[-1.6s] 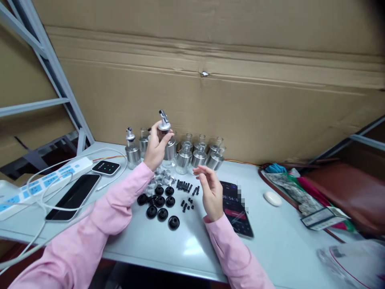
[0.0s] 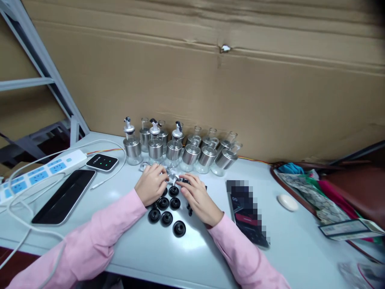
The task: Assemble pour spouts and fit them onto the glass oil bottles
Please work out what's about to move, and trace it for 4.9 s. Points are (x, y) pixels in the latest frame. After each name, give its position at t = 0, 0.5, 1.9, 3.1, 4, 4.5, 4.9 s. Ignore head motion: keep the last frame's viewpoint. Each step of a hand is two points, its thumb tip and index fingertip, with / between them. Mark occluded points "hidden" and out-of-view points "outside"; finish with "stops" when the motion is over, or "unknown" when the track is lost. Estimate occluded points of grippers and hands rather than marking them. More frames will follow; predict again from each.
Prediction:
silver spout body: (173, 175) (177, 180) (183, 192) (184, 191) (189, 191) (189, 193) (187, 199)
left hand: (164, 179)/(168, 182) (166, 179)/(172, 177) (184, 203)/(185, 190) (184, 202)/(186, 192) (186, 206)/(189, 195) (183, 204)/(187, 199) (184, 206)/(186, 199)
right hand: (180, 189)/(173, 183) (187, 185)/(180, 181) (199, 200)/(196, 202) (195, 189)/(200, 191) (198, 184)/(198, 182) (197, 187)/(192, 184) (195, 189)/(187, 191)

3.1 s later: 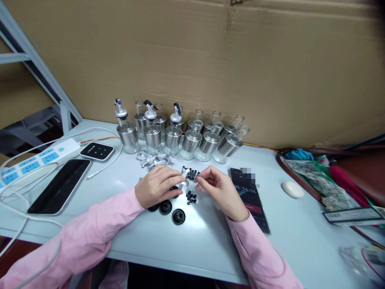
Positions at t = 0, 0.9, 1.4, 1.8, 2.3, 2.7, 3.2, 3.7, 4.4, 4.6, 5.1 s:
silver spout body: (183, 180) (189, 180) (188, 181) (186, 188) (183, 187) (178, 187) (197, 172) (198, 183) (202, 176) stops
small black spout cap: (196, 179) (197, 173) (194, 176) (192, 179) (190, 182) (188, 185) (207, 168) (203, 174) (210, 168) stops
round black stopper: hidden hidden hidden hidden hidden hidden (175, 180) (178, 178) (183, 177) stops
left hand: (183, 191)/(185, 180) (185, 195)/(189, 184) (182, 193)/(186, 188) (183, 195)/(186, 188) (175, 183)/(182, 185) (170, 180)/(179, 183) (179, 188)/(176, 191) (173, 176)/(171, 178) (175, 179)/(181, 178) (176, 181)/(182, 178) (178, 183)/(183, 181)
right hand: (195, 177)/(200, 179) (198, 172)/(199, 170) (197, 176)/(192, 172) (195, 178)/(186, 179) (195, 181)/(186, 180) (190, 185)/(181, 181) (208, 166)/(200, 165) (204, 171)/(196, 175) (211, 167)/(203, 170) stops

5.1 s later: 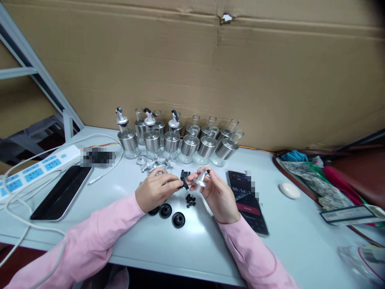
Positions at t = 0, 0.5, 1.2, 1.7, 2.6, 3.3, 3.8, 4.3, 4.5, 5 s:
silver spout body: (202, 179) (200, 177) (193, 175) (189, 176) (185, 175) (181, 184) (180, 186) stops
round black stopper: (184, 181) (182, 184) (183, 184) (183, 184) (185, 183) (181, 191) (180, 193) stops
left hand: (178, 186)/(182, 184) (179, 189)/(178, 189) (179, 189)/(178, 189) (178, 190)/(179, 188) (180, 190)/(180, 186) (168, 186)/(173, 182) (174, 201)/(179, 186) (174, 203)/(182, 186) (173, 204)/(181, 188) (172, 203)/(181, 190)
right hand: (208, 168)/(201, 172) (208, 167)/(199, 171) (205, 171)/(198, 168) (202, 171)/(196, 168) (185, 192)/(184, 173) (185, 200)/(181, 181) (185, 203)/(179, 185) (186, 204)/(178, 187) (186, 206)/(177, 188) (185, 205)/(179, 190)

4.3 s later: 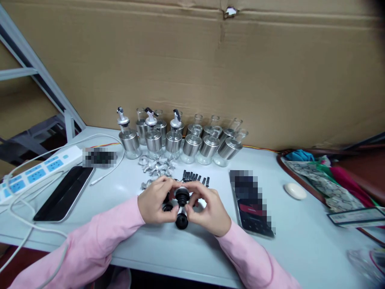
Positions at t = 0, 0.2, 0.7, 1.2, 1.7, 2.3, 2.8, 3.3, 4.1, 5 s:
silver spout body: (182, 189) (181, 190) (181, 190) (181, 192) (181, 192) (184, 188) (183, 186) (180, 192) (184, 189) (169, 191)
round black stopper: (182, 196) (181, 197) (181, 197) (181, 199) (181, 198) (184, 194) (183, 194) (180, 198) (183, 196) (165, 196)
left hand: (176, 205)/(184, 189) (175, 207)/(183, 191) (174, 206)/(183, 193) (174, 205)/(182, 196) (174, 204)/(183, 195) (178, 202)/(187, 186) (177, 198)/(181, 187) (177, 204)/(172, 203) (183, 202)/(186, 188) (174, 192)/(172, 187)
right hand: (188, 207)/(180, 189) (188, 209)/(179, 190) (188, 208)/(181, 193) (188, 207)/(180, 193) (189, 207)/(181, 195) (188, 201)/(187, 188) (188, 201)/(187, 188) (187, 206)/(184, 196) (187, 198)/(186, 192) (196, 187)/(194, 188)

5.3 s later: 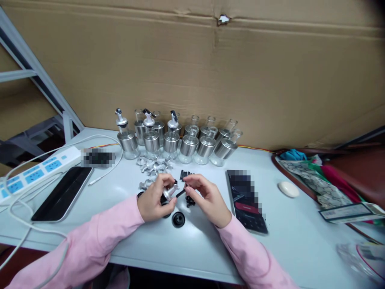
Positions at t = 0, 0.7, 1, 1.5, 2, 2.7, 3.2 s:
silver spout body: (170, 193) (173, 199) (175, 201) (177, 199) (175, 193) (178, 194) (174, 187)
round black stopper: (164, 198) (167, 204) (168, 205) (169, 201) (167, 195) (169, 195) (166, 192)
black spout lever: (181, 193) (181, 188) (182, 188) (182, 187) (182, 184) (185, 186) (181, 183)
left hand: (173, 198)/(174, 184) (179, 206)/(183, 185) (183, 212)/(184, 186) (185, 213)/(183, 183) (183, 205)/(182, 182) (184, 204)/(183, 177) (181, 195)/(179, 173)

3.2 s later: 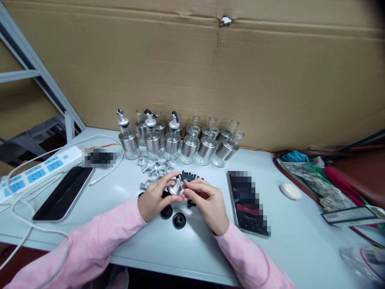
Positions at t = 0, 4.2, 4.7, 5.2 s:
silver spout body: (174, 188) (197, 127) stops
black spout lever: (182, 184) (199, 119) stops
left hand: (182, 196)/(179, 174) outside/(146, 277) (168, 167)/(162, 169) (169, 168)/(166, 169)
right hand: (184, 191)/(182, 185) (185, 176)/(181, 176) (189, 179)/(185, 180) (192, 178)/(189, 179)

